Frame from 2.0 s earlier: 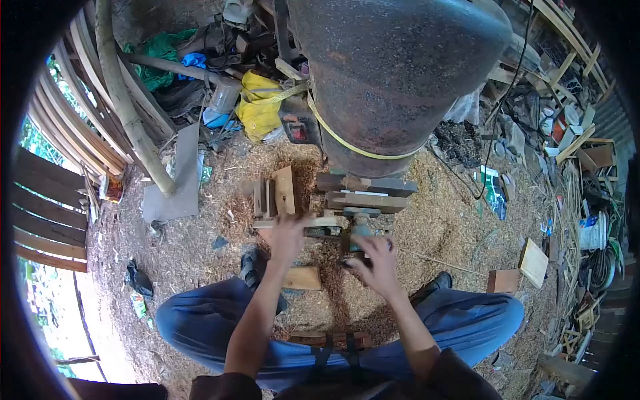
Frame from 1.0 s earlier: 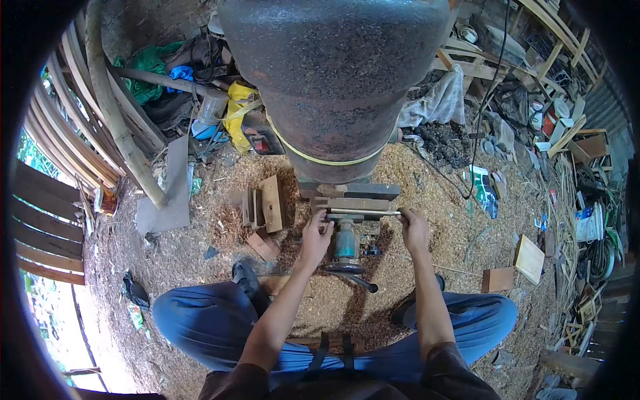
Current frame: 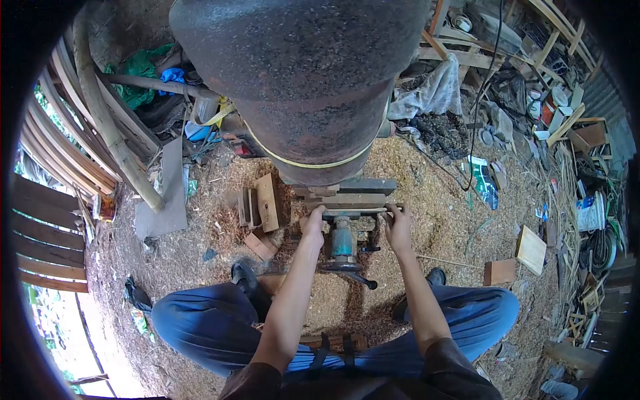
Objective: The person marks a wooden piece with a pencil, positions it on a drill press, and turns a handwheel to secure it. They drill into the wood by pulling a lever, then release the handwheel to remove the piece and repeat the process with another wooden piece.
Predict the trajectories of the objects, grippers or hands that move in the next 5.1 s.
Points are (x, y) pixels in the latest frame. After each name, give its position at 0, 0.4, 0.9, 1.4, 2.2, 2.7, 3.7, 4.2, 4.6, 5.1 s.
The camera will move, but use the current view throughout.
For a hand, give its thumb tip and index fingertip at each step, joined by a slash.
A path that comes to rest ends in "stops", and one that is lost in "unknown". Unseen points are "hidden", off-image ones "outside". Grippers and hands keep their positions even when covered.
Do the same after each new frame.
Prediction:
thin pale wooden strip: (355, 210) (352, 211) (419, 220) (422, 245) stops
metal lever with black ball knob: (362, 280) (362, 280) (362, 280) (362, 280) hidden hidden hidden hidden (359, 279) (341, 285)
long brown wooden workpiece: (354, 201) (354, 201) (352, 203) (350, 206) (349, 203) (350, 205) (349, 203) (348, 204) (332, 206) (332, 206)
left hand: (321, 206)/(321, 210) (325, 207)/(322, 210) (319, 201)/(308, 204) (312, 201)/(303, 202) (309, 209)/(311, 201) (310, 214)/(309, 200) (306, 207)/(311, 198) (308, 213)/(308, 199) (329, 258)/(330, 245) (336, 271)/(336, 261)
right hand: (382, 213)/(386, 205) (377, 209)/(387, 207) (439, 224)/(440, 224) (351, 272)/(351, 260) (341, 276)/(332, 260) (335, 277)/(328, 263) (321, 280)/(316, 268) (337, 275)/(340, 259) (371, 277)/(379, 272) (340, 295)/(352, 289)

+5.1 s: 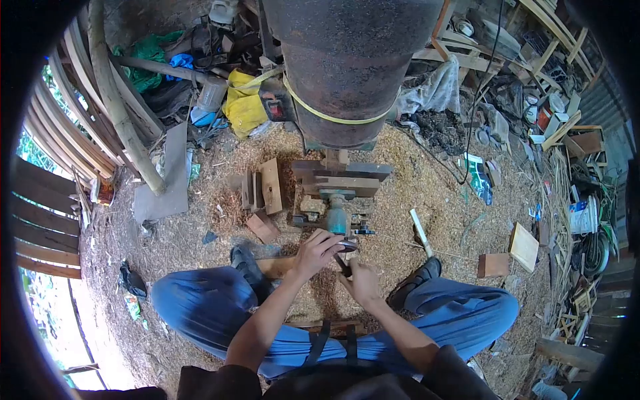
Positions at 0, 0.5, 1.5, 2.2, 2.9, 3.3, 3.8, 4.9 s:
black metal handwheel: (338, 245) (335, 245) (335, 245) (332, 244) (321, 247) (322, 247) (339, 244) (342, 245)
metal lever with black ball knob: (343, 265) (335, 266) (339, 267) (336, 266) (319, 267) (326, 267) (347, 264) (346, 263)
left hand: (340, 248)/(340, 238) (338, 250)/(335, 237) (329, 249)/(331, 235) (308, 246)/(306, 232) (306, 248)/(306, 236) (302, 249)/(306, 237) (319, 248)/(324, 235) (324, 247)/(326, 236)
right hand: (342, 275)/(354, 269) (328, 278)/(338, 267) (341, 280)/(339, 265) (342, 280)/(335, 265) (325, 281)/(319, 266) (323, 276)/(329, 272) (345, 273)/(348, 262) (350, 266)/(359, 265)

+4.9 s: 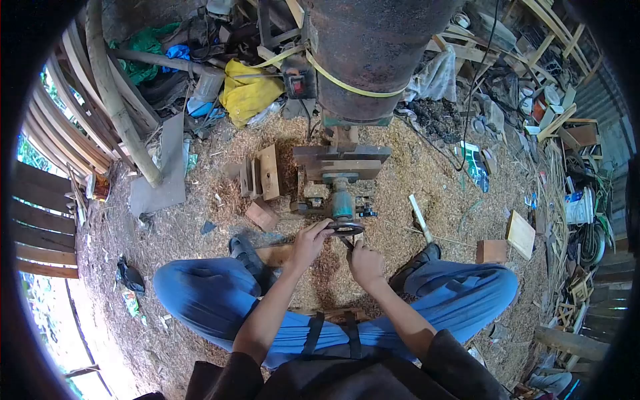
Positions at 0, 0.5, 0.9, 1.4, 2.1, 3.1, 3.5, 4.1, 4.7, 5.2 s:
left hand: (327, 231)/(329, 219) (327, 231)/(331, 219) (329, 232)/(329, 221) (339, 232)/(336, 221) (317, 206)/(320, 206) (329, 229)/(336, 215) stops
right hand: (352, 250)/(361, 249) (348, 247)/(355, 251) (349, 251)/(358, 244) (372, 235)/(379, 214) (373, 241)/(375, 230) (349, 262)/(346, 245) (346, 259)/(343, 246) (352, 250)/(352, 251) (344, 248)/(347, 250) (343, 248)/(351, 250)

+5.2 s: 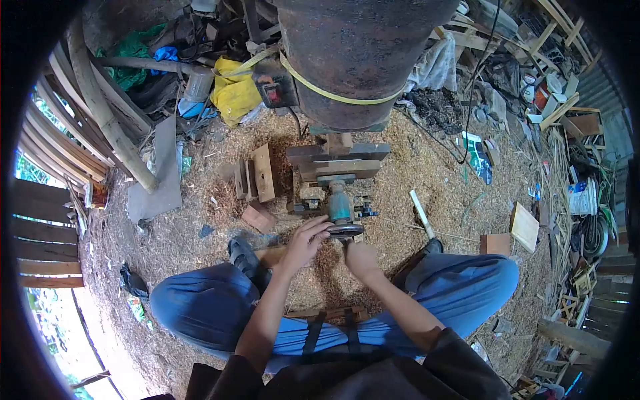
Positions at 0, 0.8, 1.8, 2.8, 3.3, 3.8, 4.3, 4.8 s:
metal lever with black ball knob: (346, 244) (358, 242) (363, 245) (340, 252) (337, 252) (347, 248) (350, 251) (331, 250)
left hand: (327, 233)/(329, 223) (337, 233)/(337, 222) (344, 236)/(341, 221) (335, 235)/(332, 221) (331, 235)/(332, 221) (329, 235)/(327, 223) (328, 235)/(325, 224) (323, 237)/(322, 225)
right hand: (342, 250)/(350, 251) (375, 251)/(375, 249) (370, 254)/(372, 247) (334, 263)/(346, 259) (336, 266)/(336, 254) (348, 255)/(352, 247) (349, 260)/(349, 249) (325, 258)/(333, 254)

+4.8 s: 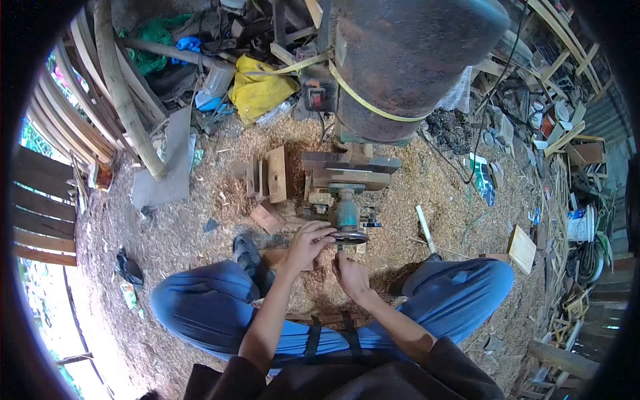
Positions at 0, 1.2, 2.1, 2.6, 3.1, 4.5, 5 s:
left hand: (334, 242)/(334, 230) (320, 183)/(319, 166) (329, 195)/(320, 173) (333, 228)/(332, 211) (318, 262)/(316, 250) (323, 253)/(322, 239) (334, 241)/(334, 229)
right hand: (333, 262)/(341, 260) (385, 190)/(381, 171) (374, 207)/(379, 188) (361, 245)/(367, 229) (345, 242)/(343, 229) (341, 242)/(345, 229) (362, 243)/(363, 232)

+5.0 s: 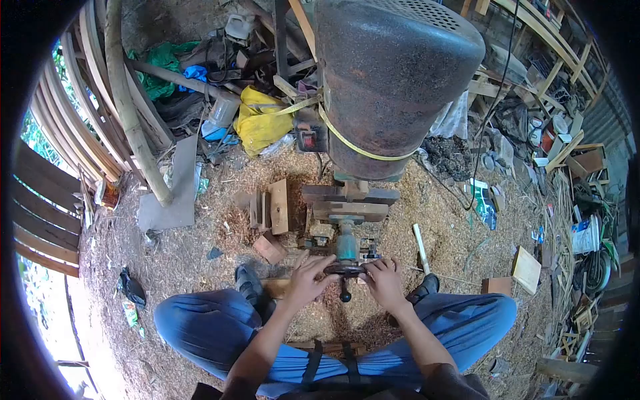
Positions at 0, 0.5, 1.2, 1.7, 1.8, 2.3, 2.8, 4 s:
left hand: (333, 273)/(333, 261) (337, 274)/(343, 258) (332, 273)/(336, 260) (330, 296)/(334, 288) (333, 288)/(327, 280) (327, 277)/(338, 264) (323, 280)/(324, 269) (327, 275)/(328, 265)
right hand: (361, 274)/(362, 264) (363, 279)/(362, 267) (360, 274)/(359, 263) (343, 275)/(344, 265) (350, 271)/(351, 258) (355, 273)/(351, 263) (328, 266)/(326, 256) (356, 278)/(344, 264)

